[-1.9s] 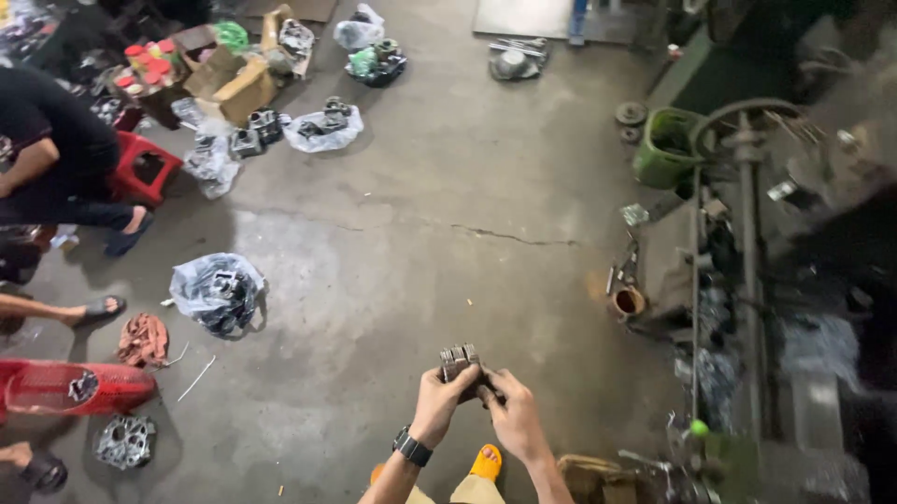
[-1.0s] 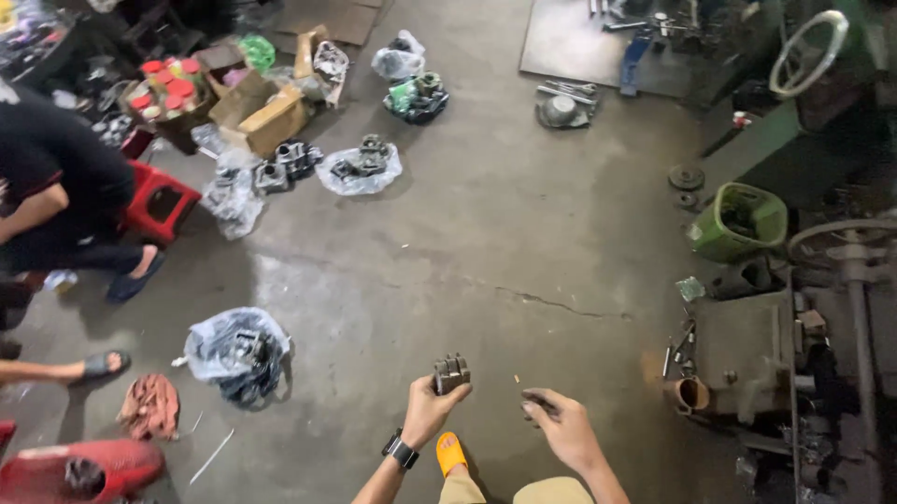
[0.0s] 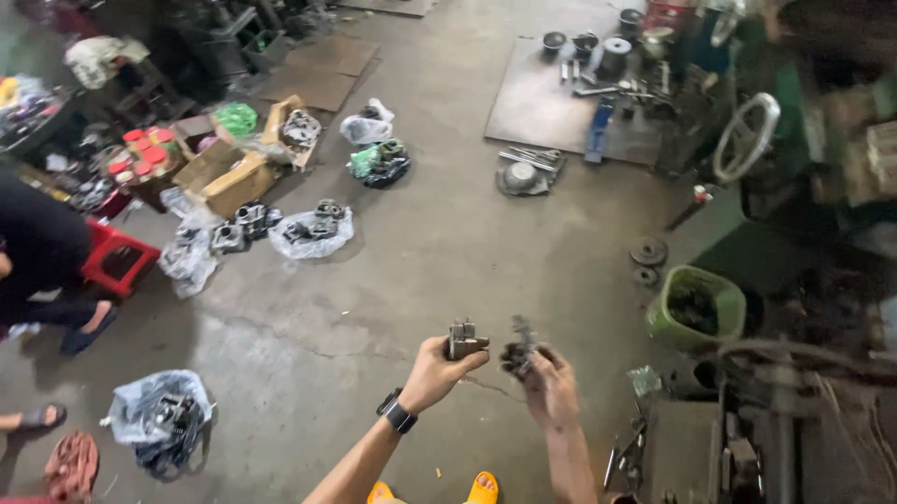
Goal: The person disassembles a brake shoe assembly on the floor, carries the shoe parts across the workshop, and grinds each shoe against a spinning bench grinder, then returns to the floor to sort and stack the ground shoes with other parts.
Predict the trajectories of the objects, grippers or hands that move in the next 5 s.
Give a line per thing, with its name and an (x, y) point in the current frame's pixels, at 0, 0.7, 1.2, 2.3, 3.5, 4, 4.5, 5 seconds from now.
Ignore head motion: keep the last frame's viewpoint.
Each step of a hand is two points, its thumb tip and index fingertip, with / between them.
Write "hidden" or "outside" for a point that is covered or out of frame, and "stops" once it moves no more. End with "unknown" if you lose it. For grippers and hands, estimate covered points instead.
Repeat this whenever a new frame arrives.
stack of curved metal brake shoes: (464, 342) (404, 346) (398, 346) (345, 340) (375, 77) outside outside outside
curved metal brake shoe: (520, 347) (444, 334) (431, 336) (399, 338) hidden hidden hidden hidden
left hand: (480, 353)/(479, 349) (426, 350)/(428, 345) (420, 350)/(424, 346) (360, 336)/(364, 333) (381, 78)/(388, 78) outside outside outside
right hand: (527, 358)/(523, 351) (455, 346)/(452, 330) (443, 344)/(440, 329) (395, 343)/(385, 331) (407, 95)/(406, 96) outside outside outside

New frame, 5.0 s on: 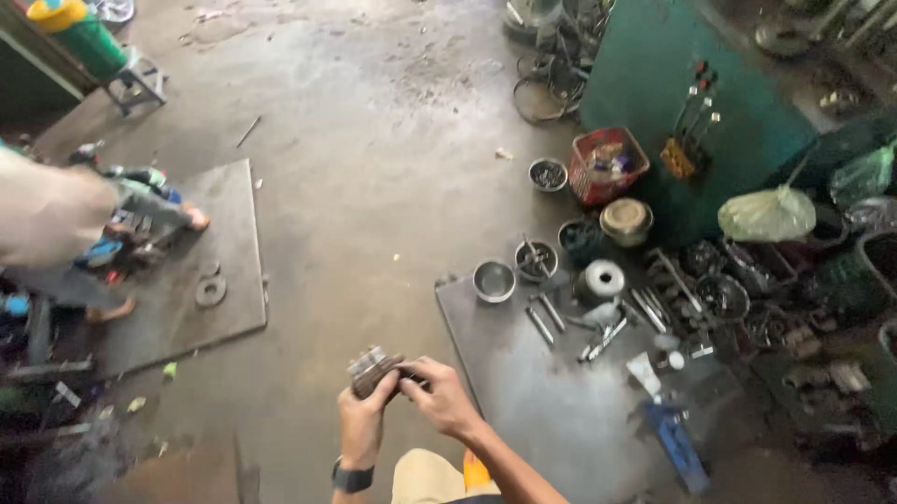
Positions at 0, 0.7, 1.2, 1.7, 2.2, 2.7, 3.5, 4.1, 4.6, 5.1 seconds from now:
stack of curved metal brake shoes: (373, 371) (388, 24) outside outside outside outside outside outside outside outside
left hand: (392, 374)/(396, 361) (395, 24)/(401, 24) outside outside outside outside outside outside outside outside
right hand: (408, 381)/(400, 366) (436, 43)/(434, 44) outside outside outside outside outside outside outside outside

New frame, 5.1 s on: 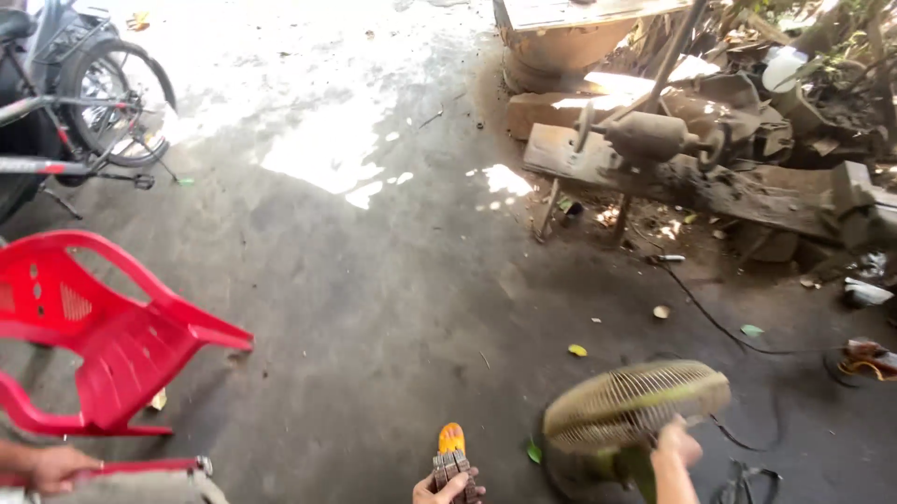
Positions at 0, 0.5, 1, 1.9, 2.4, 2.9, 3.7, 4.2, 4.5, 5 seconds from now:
stack of curved metal brake shoes: (451, 473) (390, 312) (455, 268) (484, 256) (495, 252) (465, 272) (536, 201) (537, 162) (529, 159) (487, 194)
curved metal brake shoe: hidden hidden hidden hidden hidden hidden (553, 228) (552, 195) (549, 161) (508, 200)
green electric fan with wire cage: (634, 424) (620, 349) (589, 267) (586, 253) stops
left hand: (460, 471)/(464, 464) (395, 308)/(400, 307) (462, 262)/(463, 262) (489, 254)/(490, 256) (496, 247)/(501, 248) (470, 267)/(472, 268) (541, 199)/(541, 199) (545, 158)/(545, 161) (539, 154)/(538, 159) (498, 192)/(495, 196)
right hand: (676, 411)/(672, 437) (656, 340)/(647, 357) (631, 236)/(624, 243) (502, 297)/(507, 300) (528, 288)/(537, 289) (477, 314)/(485, 314) (549, 252)/(552, 249) (555, 222)/(562, 223) (640, 169)/(637, 175) (655, 196)/(646, 202)

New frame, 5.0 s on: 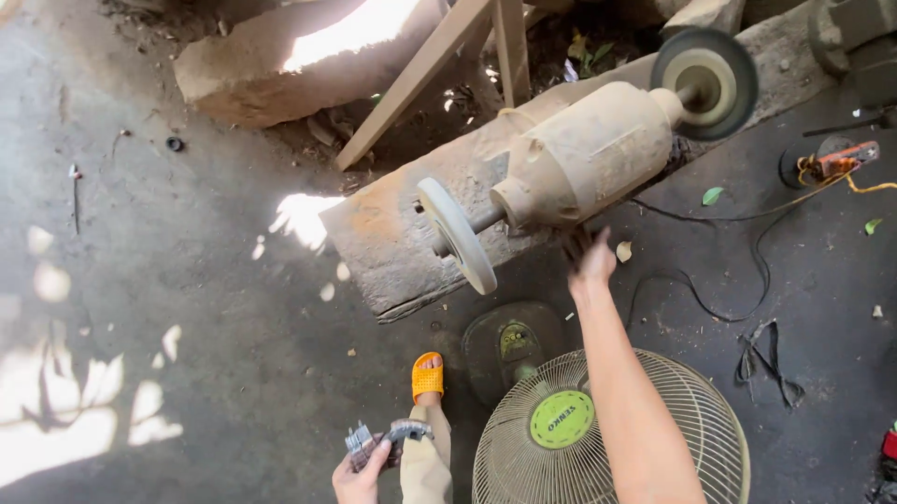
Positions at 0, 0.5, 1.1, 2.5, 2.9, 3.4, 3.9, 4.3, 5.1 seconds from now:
stack of curved metal brake shoes: (364, 447) (392, 418) (413, 301) (387, 268) stops
curved metal brake shoe: (408, 430) (436, 396) (514, 340) (483, 302) (483, 299) (492, 299) (502, 297) (482, 295) (490, 306)
left hand: (384, 446)/(380, 438) (411, 416)/(410, 407) (430, 311)/(417, 303) (469, 310)/(467, 304) (473, 303)/(470, 304) (481, 301)/(479, 300) (488, 300)/(486, 299) (471, 309)/(468, 309) (478, 308)/(484, 299)
right hand: (608, 230)/(586, 223) (563, 254)/(555, 260) (508, 342)/(507, 342) (490, 302)/(484, 299) (495, 298)/(489, 292) (505, 297)/(500, 292) (511, 295)/(508, 290) (489, 293)/(484, 292) (501, 321)/(502, 308)

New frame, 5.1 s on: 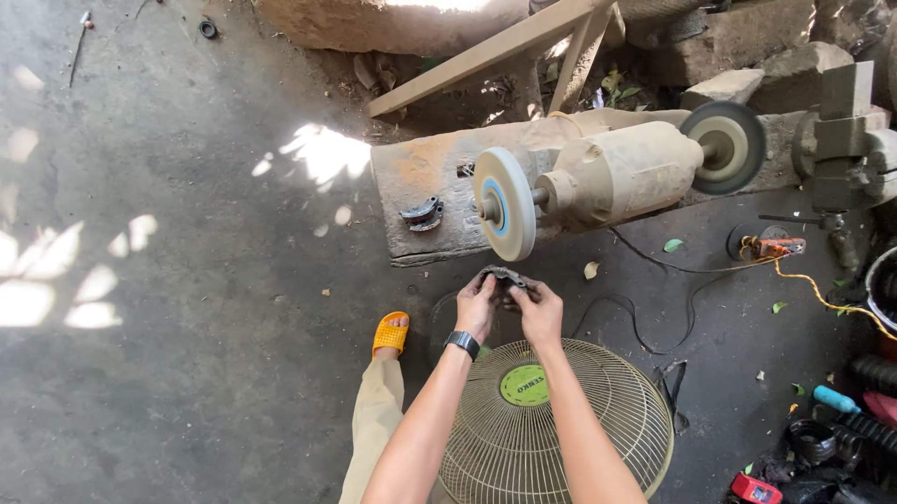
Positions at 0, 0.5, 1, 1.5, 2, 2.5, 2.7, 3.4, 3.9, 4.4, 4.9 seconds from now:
curved metal brake shoe: (503, 276) (502, 258) (517, 263) (518, 264) (510, 259) (517, 263) (517, 264) (524, 266) (506, 260) (509, 262) (496, 264)
left hand: (490, 276)/(496, 269) (494, 259)/(497, 254) (506, 260)/(510, 255) (510, 262)/(514, 255) (501, 260)/(504, 252) (511, 262)/(514, 254) (512, 262)/(514, 254) (519, 265)/(522, 258) (501, 265)/(503, 257) (506, 267)/(507, 258) (490, 273)/(491, 263)
right hand: (513, 291)/(514, 281) (519, 265)/(519, 260) (530, 265)/(530, 261) (533, 269)/(534, 263) (525, 266)/(525, 260) (533, 268)/(535, 262) (533, 269)/(535, 263) (540, 272)/(543, 268) (526, 263)/(531, 259) (530, 262)/(538, 257) (516, 270)/(524, 262)

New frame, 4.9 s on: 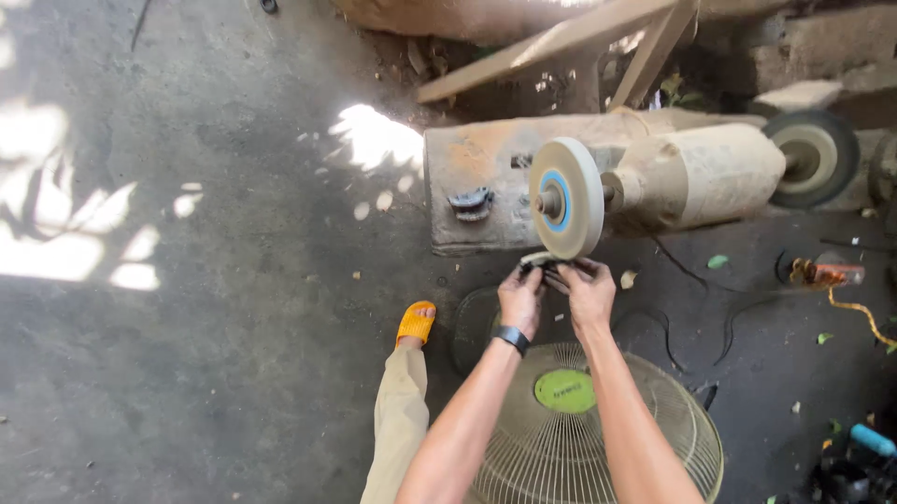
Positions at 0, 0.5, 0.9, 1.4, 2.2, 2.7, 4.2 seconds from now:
curved metal brake shoe: (544, 262) (511, 265) (497, 201) stops
curved metal brake shoe: hidden hidden (447, 211) (532, 290) (548, 262) (554, 261) (541, 253)
left hand: (535, 271)/(536, 261) (464, 227)/(465, 195) (453, 226)/(452, 227) (528, 293)/(528, 285) (540, 261)/(544, 257) (548, 259)/(552, 255) (535, 256)/(537, 249)
right hand: (565, 270)/(573, 262) (516, 274)/(505, 273) (489, 292)/(482, 289) (555, 296)/(552, 290) (568, 268)/(567, 263) (573, 267)/(575, 262) (563, 260)/(567, 257)

